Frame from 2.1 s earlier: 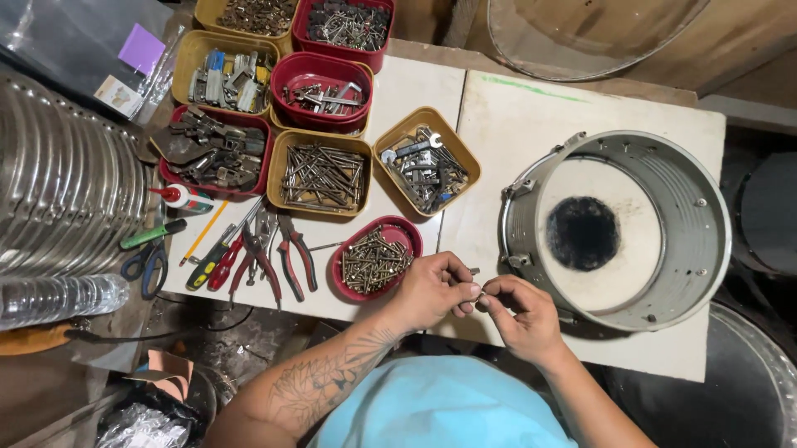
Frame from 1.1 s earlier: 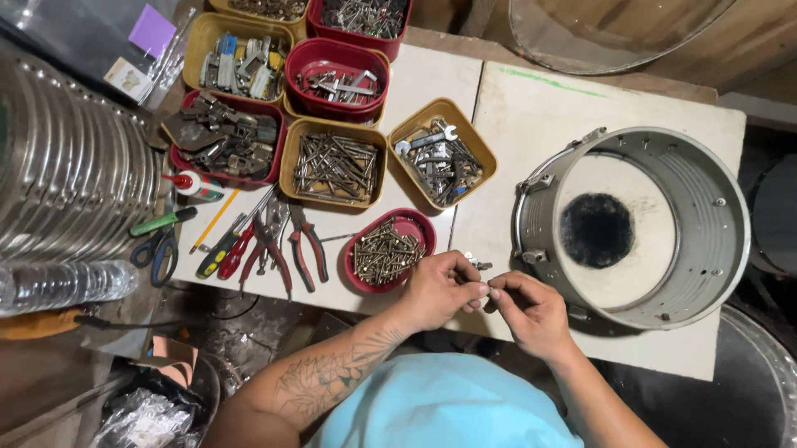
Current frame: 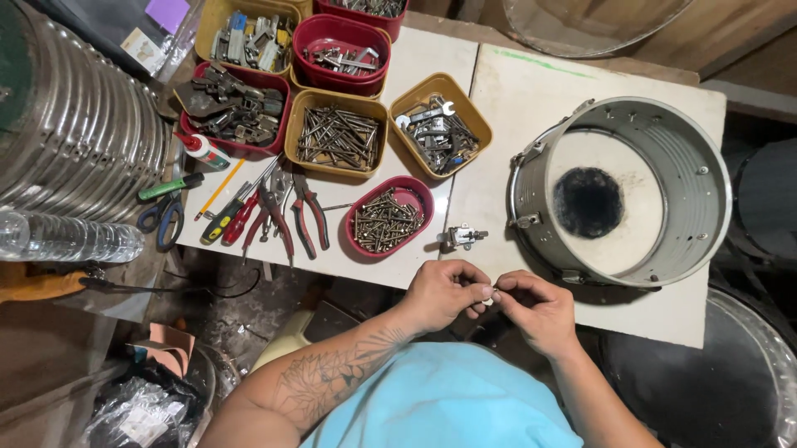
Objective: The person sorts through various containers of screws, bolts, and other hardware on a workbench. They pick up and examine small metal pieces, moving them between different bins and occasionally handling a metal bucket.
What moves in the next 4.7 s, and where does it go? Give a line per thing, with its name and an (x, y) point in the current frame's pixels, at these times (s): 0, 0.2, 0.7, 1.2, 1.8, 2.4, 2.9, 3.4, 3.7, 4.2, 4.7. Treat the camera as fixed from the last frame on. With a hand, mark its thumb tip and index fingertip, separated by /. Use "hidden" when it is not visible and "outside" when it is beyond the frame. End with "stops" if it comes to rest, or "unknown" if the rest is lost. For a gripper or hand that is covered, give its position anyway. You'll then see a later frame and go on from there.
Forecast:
small metal screw: (492, 294) (502, 300) (576, 319) (672, 355) (636, 339) (445, 214) hidden hidden hidden hidden hidden
silver open-end wrench: (426, 115) (426, 115) (426, 115) (426, 115) (426, 115) (426, 115) (426, 115) (429, 89) (423, 106) stops
left hand: (489, 289)/(485, 283) (504, 300)/(501, 292) (575, 320)/(573, 309) (673, 357)/(663, 342) (623, 339)/(619, 329) (425, 219)/(423, 208) (468, 146)/(471, 136) (441, 93)/(446, 89) (456, 150)/(451, 150) (458, 130)/(454, 126) (444, 141)/(458, 133)
right hand: (491, 297)/(500, 288) (503, 302)/(511, 292) (578, 325)/(582, 314) (672, 362)/(672, 353) (649, 345)/(651, 342) (453, 219)/(449, 208) (566, 217)/(577, 212) (566, 217)/(570, 211) (566, 217)/(569, 213) stops

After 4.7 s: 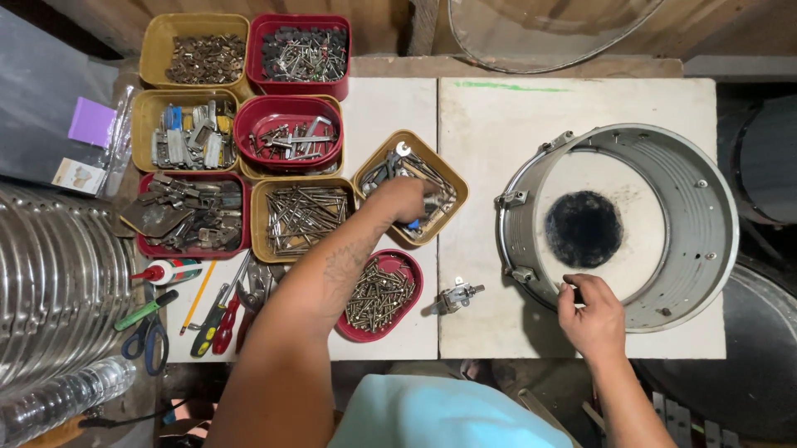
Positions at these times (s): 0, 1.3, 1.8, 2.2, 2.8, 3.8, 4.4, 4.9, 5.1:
chrome snare strainer: (456, 296) (456, 296) (456, 296) (456, 296) (459, 284) (472, 288) (463, 310) (471, 318) (474, 306)
left hand: (422, 216)/(435, 199) (422, 184)/(425, 180) (434, 189)/(432, 191) (439, 189)/(435, 194) (432, 198)/(435, 197) (480, 278)/(484, 270) (477, 305)/(478, 296) (471, 312)/(469, 304) (464, 323)/(462, 313)
right hand: (567, 283)/(564, 277) (567, 282)/(565, 277) (568, 282)/(566, 276) (480, 311)/(483, 293) (480, 297)/(489, 299) (481, 280)/(485, 275) (476, 311)/(478, 301) (483, 313)/(481, 308) (480, 305)/(480, 299)

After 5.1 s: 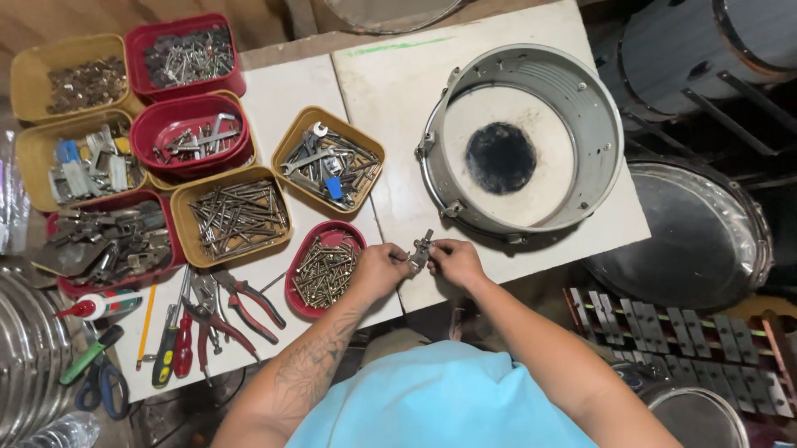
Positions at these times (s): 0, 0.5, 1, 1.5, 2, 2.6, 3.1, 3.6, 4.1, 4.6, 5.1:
left hand: (410, 268)/(408, 261) (407, 265)/(406, 257) (423, 261)/(422, 252) (505, 248)/(507, 239) (502, 220)/(504, 214) (485, 247)/(477, 242) (348, 222)/(355, 220) (340, 171)/(333, 158) (338, 187)/(339, 156) (338, 181)/(350, 140) (341, 176)/(347, 153)
right hand: (427, 253)/(427, 249) (438, 254)/(439, 242) (586, 229)/(584, 212) (564, 207)/(568, 194) (550, 198)/(552, 186) (539, 220)/(542, 208) (554, 242)/(558, 233) (552, 253)/(556, 237) stops

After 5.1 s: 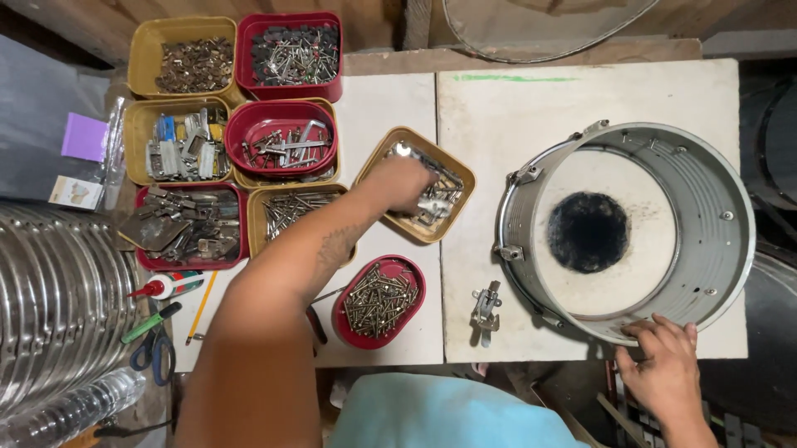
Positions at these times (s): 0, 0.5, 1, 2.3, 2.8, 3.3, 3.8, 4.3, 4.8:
left hand: (414, 214)/(426, 190) (435, 167)/(409, 163) (428, 236)/(430, 249) (421, 216)/(425, 151) (374, 195)/(414, 161) (374, 204)/(383, 211) (435, 229)/(410, 168) (422, 221)/(418, 211) (440, 194)/(425, 192)

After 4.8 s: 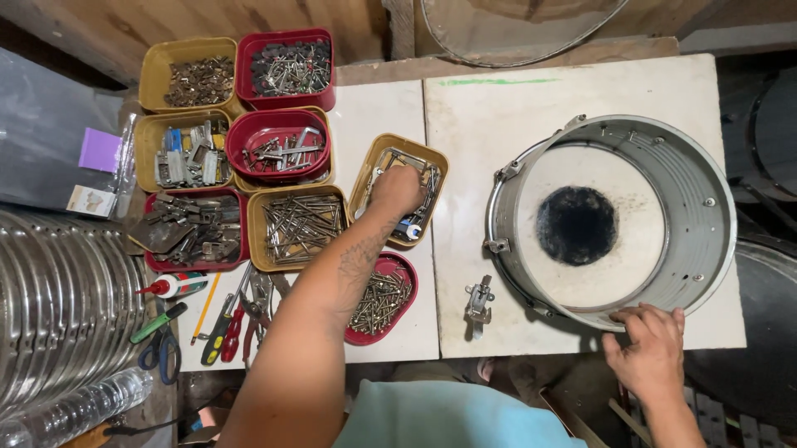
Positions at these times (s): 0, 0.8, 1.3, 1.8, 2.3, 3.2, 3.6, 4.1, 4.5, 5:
small blue plastic piece: (403, 229) (403, 229) (403, 229) (403, 229) (403, 229) (403, 229) (415, 212) (421, 198) (415, 185) (420, 176)
left hand: (428, 191)/(415, 190) (374, 155)/(377, 153) (397, 164)/(398, 172) (395, 163)/(399, 169) (399, 153)/(398, 169) (365, 245)/(405, 209) (400, 219)/(405, 189) (397, 216)/(411, 167) (409, 222)/(407, 159) (391, 187)/(403, 159)

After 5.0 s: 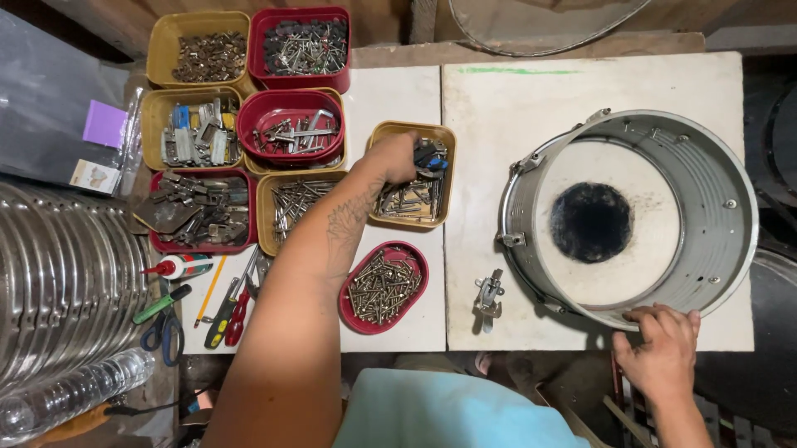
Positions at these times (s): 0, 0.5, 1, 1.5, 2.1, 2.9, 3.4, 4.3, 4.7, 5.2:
small blue plastic piece: (436, 163) (433, 148) (421, 139) (420, 162) stops
left hand: (406, 173)/(419, 144) (399, 172)/(411, 125) (395, 164)/(401, 141) (385, 152)/(405, 132) (385, 140)/(402, 127) (371, 167)/(380, 158) (389, 182)/(399, 190) (394, 158)/(394, 147) (412, 210)/(425, 210) (414, 205)/(414, 203)

